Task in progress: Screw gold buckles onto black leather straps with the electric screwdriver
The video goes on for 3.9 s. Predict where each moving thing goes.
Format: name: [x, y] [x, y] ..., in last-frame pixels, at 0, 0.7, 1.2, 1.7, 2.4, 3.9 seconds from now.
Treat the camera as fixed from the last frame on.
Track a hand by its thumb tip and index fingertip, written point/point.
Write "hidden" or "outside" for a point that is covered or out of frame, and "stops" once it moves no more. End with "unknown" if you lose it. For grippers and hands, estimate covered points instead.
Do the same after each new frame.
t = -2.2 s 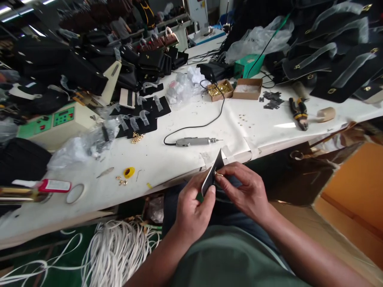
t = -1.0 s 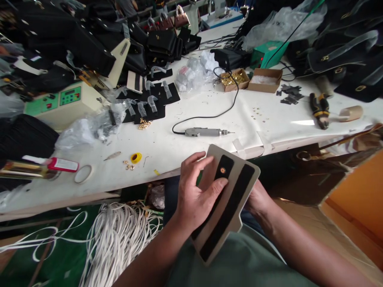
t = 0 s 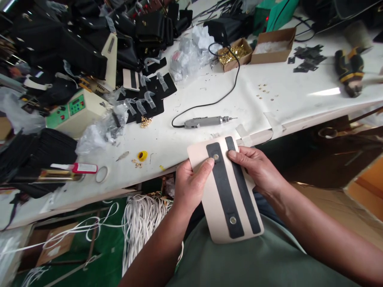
black and beige leather flap with strap and gold buckles: [225, 190] [226, 194] [221, 190] [216, 178] [214, 181] [207, 178]
left hand: [213, 160]/[212, 158] [212, 159]/[213, 154] [210, 158]/[211, 152] [208, 159]/[208, 155] [206, 163]/[205, 157] [189, 155]/[185, 144]
right hand: [228, 154]/[226, 161] [228, 152]/[222, 159] [225, 152]/[223, 160] [221, 160]/[225, 161] [216, 159]/[219, 164] [196, 153]/[202, 155]

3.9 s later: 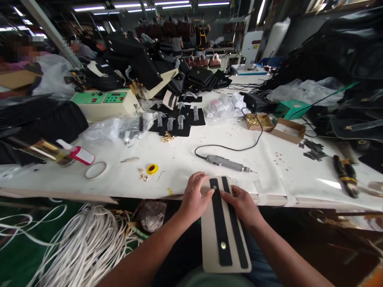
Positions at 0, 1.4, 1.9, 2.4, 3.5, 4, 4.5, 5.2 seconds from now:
black and beige leather flap with strap and gold buckles: [224, 224] hidden hidden [220, 221] [218, 220] [217, 219] [218, 216] [218, 216]
grey corded electric screwdriver: [227, 163] [227, 163] [230, 164] [237, 165] [231, 160] [228, 157] [229, 157] [233, 161]

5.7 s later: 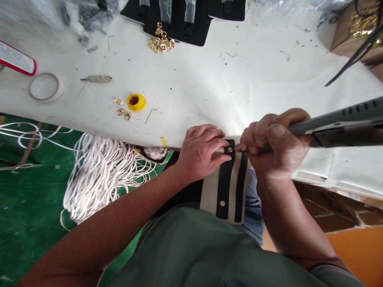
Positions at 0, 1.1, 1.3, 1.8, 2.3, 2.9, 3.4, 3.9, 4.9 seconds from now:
grey corded electric screwdriver: [329, 130] [257, 118] stops
right hand: [268, 124]/[279, 138] [234, 154]/[229, 147] [234, 153]/[229, 151] [274, 151]/[272, 150] [311, 150]/[306, 150] [309, 150]/[303, 147] [309, 148]/[301, 148] [310, 148]/[302, 146] [317, 146]/[307, 146]

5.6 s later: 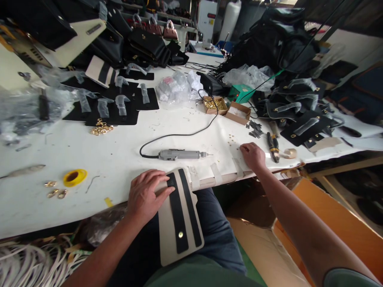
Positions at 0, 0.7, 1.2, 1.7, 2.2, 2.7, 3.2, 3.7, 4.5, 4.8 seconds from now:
right hand: [242, 147]/[240, 149] [243, 146]/[242, 148] [221, 162]/[219, 163] [227, 171]/[226, 173] [227, 173]/[227, 174] [197, 184]/[199, 186] [175, 184]/[175, 185] [172, 184]/[175, 187] stops

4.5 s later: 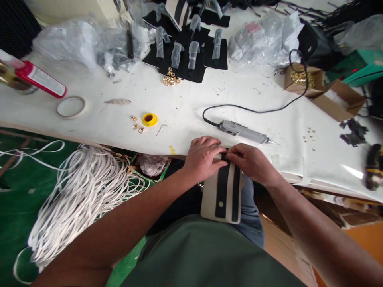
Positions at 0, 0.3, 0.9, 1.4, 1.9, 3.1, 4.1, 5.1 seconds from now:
grey corded electric screwdriver: [244, 132] [244, 132] [244, 132] [244, 132] [250, 128] hidden [270, 128] [285, 133]
right hand: [228, 155]/[229, 158] [227, 155]/[228, 157] [227, 156]/[227, 157] [235, 149]/[232, 152] [247, 131]/[246, 129] unknown

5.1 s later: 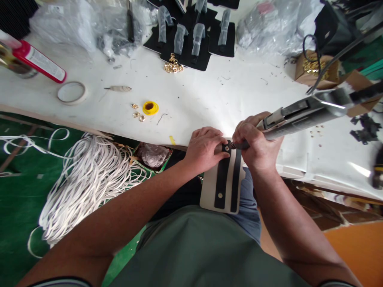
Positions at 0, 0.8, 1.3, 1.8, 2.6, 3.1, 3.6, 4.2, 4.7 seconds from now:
black and beige leather flap with strap and gold buckles: [221, 179] [219, 178] [219, 177] [219, 182] [221, 177] [226, 175] [222, 172] [235, 181] [234, 195]
grey corded electric screwdriver: [293, 120] [293, 121] [293, 120] [274, 122] [258, 124] [263, 127] stops
left hand: [226, 153]/[226, 144] [226, 154]/[228, 144] [226, 155]/[228, 144] [225, 155]/[227, 144] [223, 154]/[226, 144] [224, 167]/[219, 151] [216, 168]/[219, 169] [230, 174]/[233, 169] [231, 176]/[223, 187]

